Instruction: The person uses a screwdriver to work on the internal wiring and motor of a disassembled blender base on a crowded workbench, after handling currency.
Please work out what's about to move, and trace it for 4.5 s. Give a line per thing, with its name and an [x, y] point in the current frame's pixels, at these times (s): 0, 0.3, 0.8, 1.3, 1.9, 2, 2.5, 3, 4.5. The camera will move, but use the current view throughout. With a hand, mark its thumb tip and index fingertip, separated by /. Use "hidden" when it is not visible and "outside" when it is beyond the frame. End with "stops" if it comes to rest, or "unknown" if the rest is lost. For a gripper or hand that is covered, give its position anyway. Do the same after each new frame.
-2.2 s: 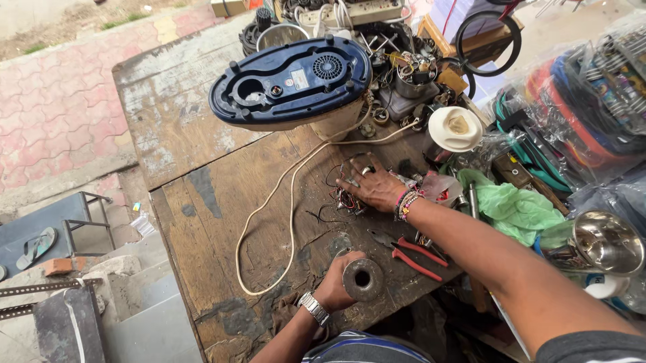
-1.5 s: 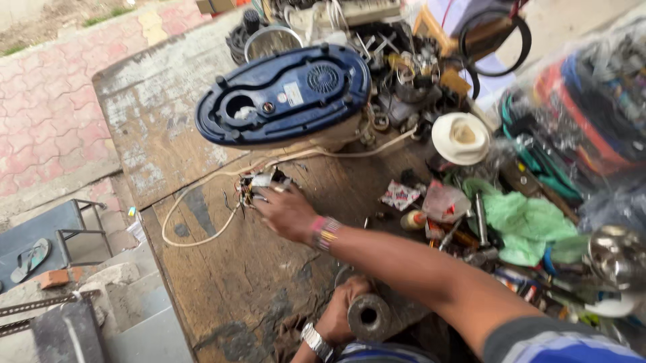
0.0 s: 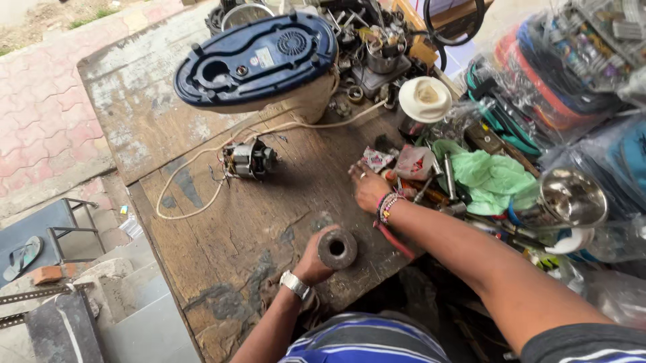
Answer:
flanged metal pipe stand: [336, 248] [337, 246] [334, 233] [336, 231] [336, 232] [337, 231] [340, 239] [338, 244] [220, 185]
blue oval blender bottom cover: [256, 63] [256, 63] [256, 63] [256, 63] [256, 63] [256, 63] [256, 63] [277, 52] [369, 218]
white blender base housing: [298, 102] [298, 102] [298, 102] [298, 102] [298, 102] [298, 102] [298, 102] [298, 93] [323, 244]
small oil bottle with red nozzle: [379, 169] [379, 169] [379, 169] [379, 169] [377, 187] [383, 174] [388, 176] hidden hidden
left hand: [352, 256]/[348, 244] [353, 262]/[345, 250] [354, 252]/[346, 239] [352, 251]/[345, 240] [355, 251]/[347, 239] [355, 252]/[348, 239] [360, 253]/[352, 242] [359, 255]/[353, 242] [247, 178]/[231, 162]
right hand: [358, 196]/[356, 181] [363, 143]/[364, 140] [381, 165]/[380, 159] [373, 130]/[378, 119] [388, 197]/[376, 185] [393, 191]/[384, 174] [316, 100]/[316, 121] [282, 59]/[284, 66] [394, 225]/[395, 191]

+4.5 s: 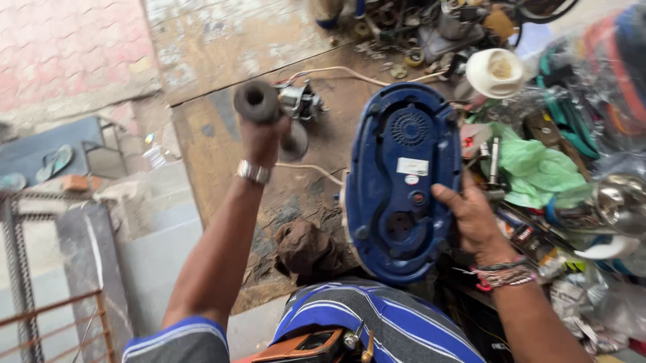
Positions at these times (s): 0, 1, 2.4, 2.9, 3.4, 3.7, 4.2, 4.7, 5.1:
flanged metal pipe stand: [266, 116] [277, 143] stops
blue oval blender bottom cover: [404, 182] [367, 197] [222, 226] [225, 248] [244, 228] [244, 221] [236, 220] stops
white blender base housing: [348, 202] [354, 208] [360, 185] [367, 177] [351, 203] [351, 200] stops
orange-handled screwdriver: hidden hidden hidden hidden hidden hidden hidden [454, 167] [508, 184]
left hand: [286, 120]/[273, 101] [320, 244]/[301, 221] [199, 269]/[196, 259] [208, 291]/[202, 281] [240, 268]/[228, 260] [236, 256]/[212, 247] [259, 219]/[266, 212] [262, 220]/[271, 217] [259, 217]/[273, 211]
right hand: [433, 190]/[436, 158] [415, 118]/[407, 119] [416, 219]/[403, 214] [411, 228]/[399, 219] [385, 258]/[383, 246] [467, 221]/[468, 215] [481, 183]/[479, 177] [460, 170]/[462, 159] [516, 191]/[529, 177]

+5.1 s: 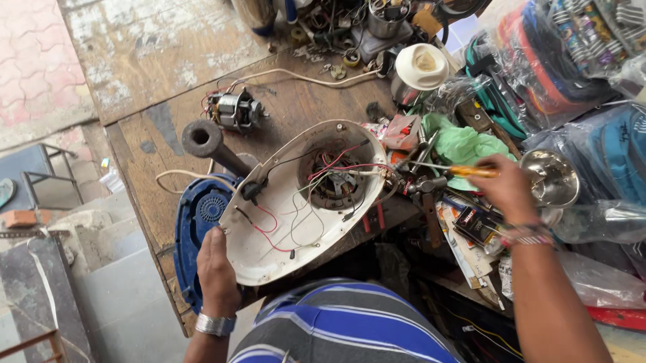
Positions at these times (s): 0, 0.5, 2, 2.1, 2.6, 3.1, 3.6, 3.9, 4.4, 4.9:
orange-handled screwdriver: [459, 170] [447, 145] [310, 163] [305, 163] [303, 166] [303, 169] [306, 163] [304, 158] stops
left hand: [215, 229]/[232, 222] [220, 219]/[237, 218] [221, 218]/[238, 216] [223, 217]/[238, 217] [223, 216]/[238, 219] [222, 217]/[237, 219] [222, 218]/[232, 216] [222, 215]/[236, 215] [288, 145]/[286, 137] [295, 147]/[293, 142]
right hand: [466, 176]/[476, 162] [440, 150]/[458, 121] [304, 178]/[291, 132] [299, 172]/[283, 138] [295, 186]/[282, 140] [303, 178]/[285, 150] [300, 178]/[281, 142] [294, 167]/[275, 136] [302, 166]/[287, 138] [297, 167]/[300, 147]

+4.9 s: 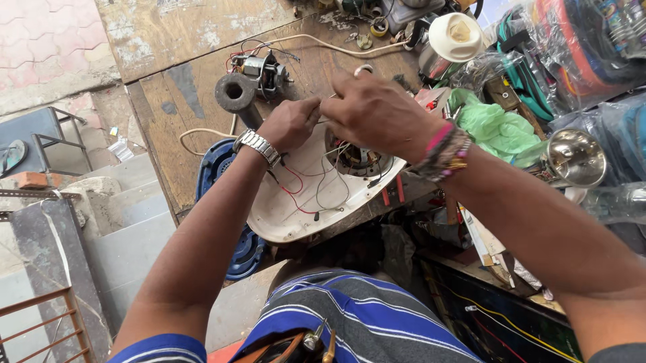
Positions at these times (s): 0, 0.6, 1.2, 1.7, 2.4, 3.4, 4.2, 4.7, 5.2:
white blender base housing: [327, 164] [328, 161] [330, 161] [326, 163] [326, 160] [337, 178] stops
orange-handled screwdriver: [339, 119] [339, 123] [345, 115] [340, 127] hidden [440, 94] [400, 121] [396, 121] [385, 107]
left hand: [322, 113]/[320, 109] [321, 116]/[322, 113] [324, 112]/[321, 113] [320, 110]/[317, 113] [321, 111]/[317, 112] [324, 128]/[320, 130] [325, 132]/[320, 132] [324, 133]/[321, 132] [321, 125]/[317, 131]
right hand: [328, 131]/[333, 110] [325, 133]/[316, 110] [340, 119]/[341, 96] [333, 117]/[342, 108] [340, 127]/[355, 115] [443, 93]/[455, 69] [406, 130]/[406, 102] [400, 129]/[399, 103] [385, 115]/[380, 78]

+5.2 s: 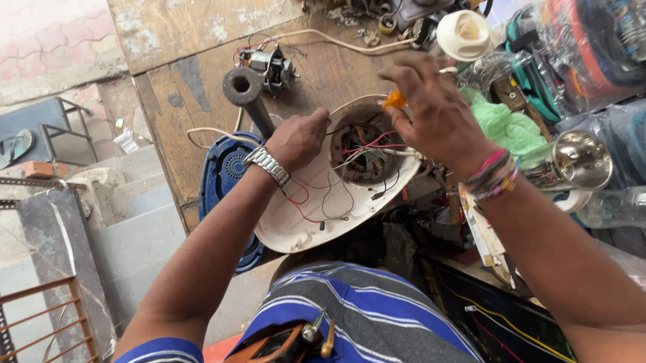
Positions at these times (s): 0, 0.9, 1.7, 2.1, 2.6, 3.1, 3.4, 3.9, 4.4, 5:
orange-handled screwdriver: [391, 103] [382, 87] [378, 89] [378, 89] [381, 88] [377, 93] [377, 94] [379, 94] [373, 91] [372, 96]
right hand: [390, 111]/[386, 74] [365, 97]/[371, 51] [367, 98]/[357, 64] [364, 100]/[364, 56] [373, 95]/[365, 61] [377, 91]/[395, 77] [363, 76]/[370, 68] [372, 80]/[379, 53] [364, 87]/[371, 71] [373, 87]/[391, 77]

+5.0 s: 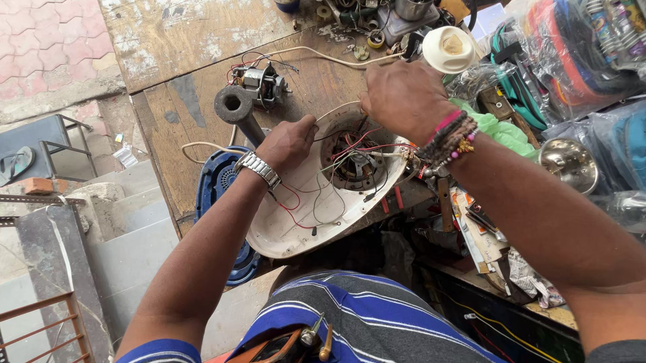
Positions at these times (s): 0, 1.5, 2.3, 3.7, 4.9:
white blender base housing: [327, 178] [327, 166] [339, 178] [329, 163] [326, 163]
orange-handled screwdriver: [365, 109] [434, 93] [391, 163] [366, 140] [361, 133]
left hand: [316, 128]/[311, 129] [308, 113]/[301, 117] [310, 134]/[305, 135] [301, 116]/[296, 118] [300, 116]/[294, 119]
right hand: [365, 100]/[383, 91] [441, 94]/[459, 59] [392, 176]/[392, 147] [354, 145]/[349, 108] [350, 147]/[343, 108]

